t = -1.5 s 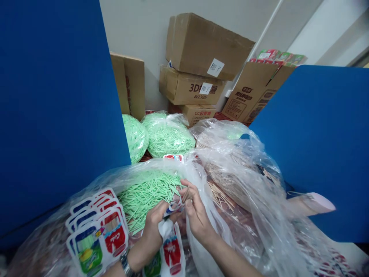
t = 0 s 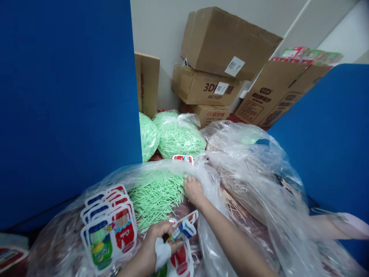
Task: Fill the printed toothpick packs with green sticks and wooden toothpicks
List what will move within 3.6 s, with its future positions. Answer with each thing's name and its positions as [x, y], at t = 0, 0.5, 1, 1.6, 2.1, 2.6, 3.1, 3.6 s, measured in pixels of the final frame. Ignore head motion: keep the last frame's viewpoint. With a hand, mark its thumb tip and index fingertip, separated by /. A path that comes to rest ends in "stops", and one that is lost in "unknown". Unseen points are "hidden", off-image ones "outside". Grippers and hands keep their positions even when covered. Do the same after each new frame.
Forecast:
printed green and red toothpick pack: [183, 229] [181, 228] [177, 225] [172, 223] [169, 214] [164, 211] [165, 212] [165, 221]
bunch of green sticks: hidden [187, 182] [191, 185] [193, 179] [197, 175] [181, 191] [172, 202] [164, 214]
left hand: [179, 241]/[167, 242] [178, 240]/[166, 243] [175, 234]/[163, 237] [171, 229]/[160, 234] [169, 219]/[160, 227] [165, 214]/[163, 221] [168, 214]/[168, 216] [168, 214]/[168, 207]
right hand: [188, 184]/[186, 185] [191, 185]/[189, 184] [186, 186]/[190, 193] [190, 178]/[186, 184] [190, 184]/[180, 187] [176, 198]/[170, 188] [180, 199]/[176, 178] [176, 198]/[174, 191]

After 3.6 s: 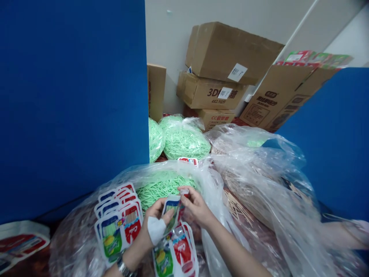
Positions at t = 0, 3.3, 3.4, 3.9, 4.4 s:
printed green and red toothpick pack: [174, 210] [132, 223] stops
printed green and red toothpick pack: [174, 252] [188, 225] [190, 224] [209, 215] [216, 212]
bunch of wooden toothpicks: hidden [236, 194] [241, 191] [247, 183] [240, 196]
left hand: [175, 209]/[175, 204] [194, 235]/[189, 233] [195, 235]/[189, 235] [210, 223]/[207, 224] [218, 217]/[215, 221]
right hand: [182, 196]/[180, 189] [237, 196]/[238, 200] [241, 193]/[240, 201] [242, 190]/[231, 188] [238, 201]/[228, 194]

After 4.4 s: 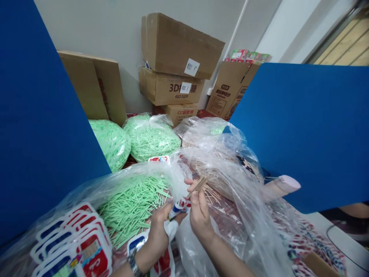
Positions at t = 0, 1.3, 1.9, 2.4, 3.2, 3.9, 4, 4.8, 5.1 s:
printed green and red toothpick pack: [178, 209] [153, 226] [143, 222] [152, 221] [155, 224] [153, 220] [151, 221] [145, 215] [144, 219]
bunch of green sticks: hidden hidden hidden hidden hidden [163, 183] [163, 183] [159, 184] [155, 188]
left hand: [183, 212]/[181, 217] [157, 230]/[159, 238] [146, 226]/[142, 238] [149, 233]/[141, 242] [152, 236]/[143, 245] [151, 232]/[143, 242] [150, 232]/[141, 243] [143, 225]/[141, 231] [143, 228]/[142, 232]
right hand: [196, 192]/[188, 187] [154, 225]/[159, 228] [144, 218]/[151, 219] [160, 174]/[154, 170] [155, 182]/[156, 177] [160, 177]/[158, 183] [160, 177]/[157, 181] [154, 187]/[149, 189] [148, 193]/[143, 195]

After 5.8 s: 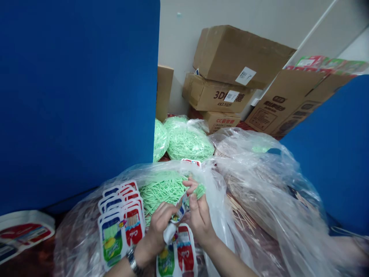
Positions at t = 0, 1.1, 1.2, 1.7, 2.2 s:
printed green and red toothpick pack: [180, 209] [177, 212] [172, 220] [147, 249] [126, 235]
bunch of green sticks: [197, 192] [171, 206] [166, 215] [134, 243] hidden
left hand: [179, 219]/[180, 219] [172, 220]/[163, 191] [173, 223]/[172, 207] [141, 241]/[144, 240] [124, 231]/[120, 216]
right hand: [193, 195]/[186, 190] [194, 200]/[191, 204] [189, 205]/[187, 209] [179, 227]/[175, 213] [181, 227]/[181, 222]

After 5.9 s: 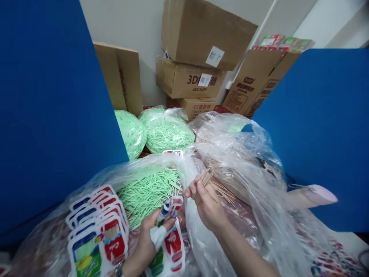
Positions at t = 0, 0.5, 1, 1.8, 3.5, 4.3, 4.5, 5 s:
printed green and red toothpick pack: [170, 210] [165, 211] [157, 214] [157, 221] [142, 177] [145, 176] [150, 173] [141, 187]
bunch of wooden toothpicks: [205, 178] [183, 189] hidden hidden hidden hidden hidden hidden
left hand: [173, 218]/[170, 222] [163, 217]/[162, 224] unknown
right hand: [199, 182]/[195, 184] [178, 192]/[171, 190] [172, 205]/[161, 196] [163, 214]/[162, 215] unknown

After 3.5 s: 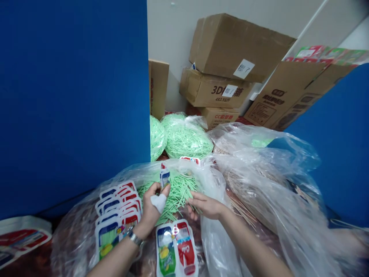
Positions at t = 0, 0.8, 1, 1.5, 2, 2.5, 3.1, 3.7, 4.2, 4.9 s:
printed green and red toothpick pack: [165, 178] [168, 178] [173, 175] [163, 187] [155, 200] [171, 211] [171, 213] [172, 220] [167, 238] [166, 238]
bunch of green sticks: hidden hidden hidden [198, 181] [188, 188] [196, 188] [182, 198] hidden hidden hidden
left hand: [170, 187]/[161, 198] [172, 186]/[165, 195] [174, 187]/[168, 194] [164, 197]/[154, 206] [156, 212]/[143, 223] [167, 223]/[157, 231] [171, 221]/[166, 230] [165, 240]/[164, 245] [161, 265]/[157, 271] [158, 264]/[158, 258]

